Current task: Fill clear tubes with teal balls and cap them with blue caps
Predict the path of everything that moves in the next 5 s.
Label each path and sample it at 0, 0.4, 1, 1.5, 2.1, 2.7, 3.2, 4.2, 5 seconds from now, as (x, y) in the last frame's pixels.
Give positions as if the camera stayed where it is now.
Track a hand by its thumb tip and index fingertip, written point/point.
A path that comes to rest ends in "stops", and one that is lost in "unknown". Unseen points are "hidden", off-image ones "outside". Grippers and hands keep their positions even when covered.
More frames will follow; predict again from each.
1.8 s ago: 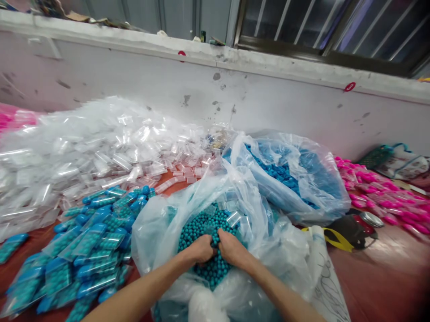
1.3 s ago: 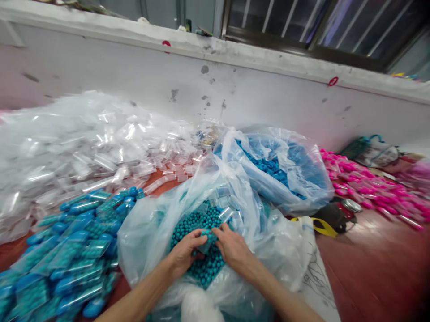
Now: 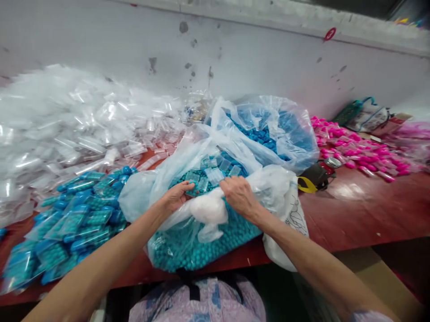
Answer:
large plastic bag of teal balls: (205, 204) (217, 191) (203, 206) stops
clear plastic tube: (190, 191) (195, 181) (205, 202) (193, 205) (197, 209) (199, 212) (198, 212) (193, 210) (194, 214)
blue tube cap: hidden hidden hidden (216, 188) (202, 200) (204, 203) (205, 203) (221, 208) (200, 204)
left hand: (197, 185)/(195, 184) (200, 178)/(197, 177) (213, 196)/(208, 198) (200, 201)/(197, 202) (203, 206)/(205, 195) (205, 210)/(206, 194) (204, 209)/(207, 198) (194, 202)/(196, 199) (199, 207)/(201, 198)
right hand: (225, 186)/(224, 191) (236, 182)/(232, 188) (227, 208)/(220, 213) (215, 191)/(214, 192) (205, 200)/(199, 195) (205, 201)/(201, 200) (208, 199)/(203, 202) (209, 199)/(215, 206) (205, 205)/(198, 209)

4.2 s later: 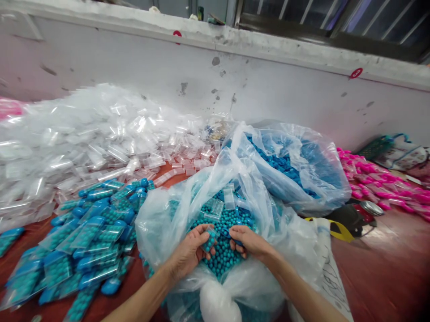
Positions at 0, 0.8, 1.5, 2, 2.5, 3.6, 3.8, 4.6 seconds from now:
blue tube cap: (239, 242) (216, 235) (215, 236) (214, 233) (212, 237) hidden hidden hidden
clear plastic tube: hidden hidden hidden hidden hidden (211, 226) (215, 240) (223, 231)
left hand: (211, 232)/(213, 228) (217, 241)/(217, 227) (217, 238)/(215, 230) (221, 240)/(219, 228) (220, 240)/(220, 237) (212, 232)/(222, 223) (217, 254)/(222, 250) (230, 230)/(226, 226)
right hand: (226, 229)/(232, 238) (223, 237)/(213, 239) (223, 231)/(221, 219) (208, 263)/(212, 221) (209, 270)/(211, 222) (236, 219)/(234, 208) (244, 219)/(235, 211) (246, 220)/(236, 210)

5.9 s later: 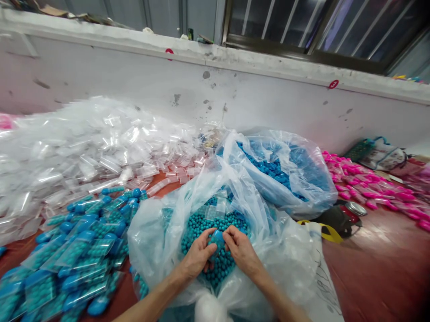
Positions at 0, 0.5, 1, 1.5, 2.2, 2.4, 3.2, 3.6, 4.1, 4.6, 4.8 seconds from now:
large plastic bag of teal balls: (211, 244) (211, 244) (211, 244) (211, 244) (211, 244) (211, 244) (202, 246) (197, 241) (196, 233) (213, 230) (212, 240)
clear plastic tube: (212, 249) (211, 250) (210, 245) (209, 249) (78, 232) hidden hidden hidden hidden hidden hidden
blue tube cap: (218, 237) (215, 238) (214, 234) (210, 238) (84, 217) hidden hidden hidden hidden hidden hidden
clear plastic tube: hidden hidden hidden hidden hidden hidden (185, 233) (202, 241) (201, 253) (200, 251) (202, 256)
left hand: (221, 243)/(217, 230) (218, 240)/(216, 232) (214, 240)/(213, 227) (216, 241)/(215, 238) (99, 220)/(89, 210) (76, 220)/(46, 210) (149, 262)/(169, 248) (205, 238)/(205, 231) (209, 252)/(205, 248) stops
right hand: (224, 232)/(226, 243) (221, 238)/(221, 249) (216, 241)/(214, 221) (203, 268)/(209, 233) (212, 278)/(204, 248) (212, 282)/(203, 258) (186, 238)/(184, 234) (206, 251)/(202, 244) (256, 219)/(255, 210) (252, 191)/(248, 183) (279, 232)/(282, 214)

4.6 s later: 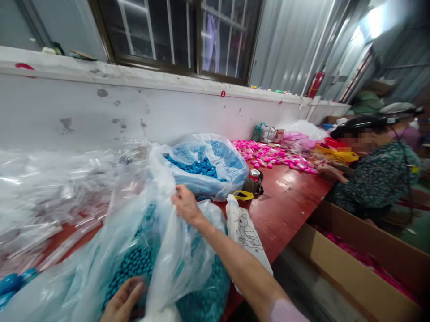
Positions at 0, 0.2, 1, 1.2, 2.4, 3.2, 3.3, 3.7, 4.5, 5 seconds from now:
large plastic bag of teal balls: (141, 259) (135, 273) (128, 289) (148, 284) (145, 287) stops
clear plastic tube: (136, 293) (140, 297) (148, 295) (150, 295) (152, 280) (146, 285) (146, 289) (151, 256) (139, 286) (139, 295)
left hand: (146, 281)/(146, 282) (148, 283)/(148, 283) (162, 302)/(164, 296) (156, 295)/(159, 294) (157, 280)/(154, 276) (149, 272)/(150, 274) (154, 274)/(151, 275) (161, 259)/(161, 255) (142, 276)/(144, 277) (145, 284)/(148, 276)
right hand: (175, 196)/(172, 191) (203, 220)/(203, 204) (173, 288)/(162, 293) (191, 266)/(188, 278) (170, 256)/(168, 259) (161, 254)/(156, 261) (168, 255)/(161, 264) (161, 261)/(159, 258) (165, 260)/(162, 245) (148, 265)/(148, 275)

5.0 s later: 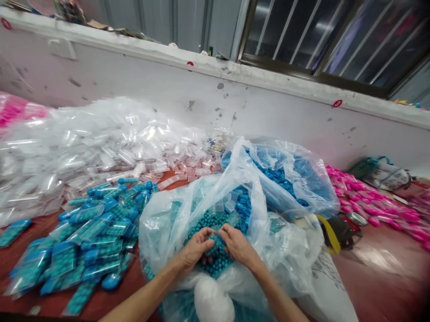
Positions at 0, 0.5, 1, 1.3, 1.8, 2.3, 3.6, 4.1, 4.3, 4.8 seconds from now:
clear plastic tube: (210, 244) (212, 245) (212, 247) (211, 247) (210, 249) (209, 245) (211, 251) (198, 242) (159, 226) hidden
blue tube cap: (222, 234) (220, 236) (216, 236) (214, 236) (215, 238) (213, 235) (213, 239) (202, 231) (164, 215) hidden
left hand: (218, 240)/(216, 236) (219, 239)/(218, 236) (220, 239)/(217, 229) (218, 237)/(216, 229) (217, 239)/(217, 229) (217, 237)/(213, 229) (216, 242)/(219, 235) (206, 235)/(205, 225) (165, 218)/(163, 206) (209, 235)/(205, 224)
right hand: (220, 229)/(216, 235) (223, 241)/(215, 242) (224, 238)/(214, 240) (223, 240)/(216, 247) (223, 241)/(218, 250) (222, 232)/(221, 221) (204, 267)/(212, 232) (213, 265)/(219, 223) (225, 248)/(222, 227) (217, 236)/(211, 232)

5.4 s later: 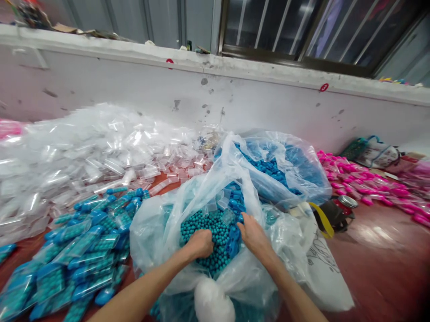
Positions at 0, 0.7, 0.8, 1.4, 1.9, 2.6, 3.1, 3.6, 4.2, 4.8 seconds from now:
clear plastic tube: (208, 241) (211, 234) (211, 234) (207, 242) (208, 243) (204, 245) (205, 245) (204, 245) (204, 250) hidden
blue tube cap: (241, 219) (230, 236) (230, 233) (223, 229) (213, 232) (208, 234) (209, 234) (206, 235) (203, 240) hidden
left hand: (212, 246)/(208, 243) (216, 227)/(214, 230) (215, 228)/(212, 230) (213, 236)/(210, 239) (216, 239)/(215, 235) (208, 237)/(210, 231) (211, 237)/(211, 232) (211, 236)/(210, 228) (208, 242)/(210, 238) (194, 226)/(197, 220)
right hand: (236, 224)/(236, 217) (232, 245)/(227, 248) (232, 244)/(227, 245) (224, 232)/(220, 226) (219, 233)/(213, 229) (214, 240)/(208, 244) (214, 235)/(209, 229) (202, 257)/(204, 227) (196, 273)/(201, 232) (227, 241)/(223, 243)

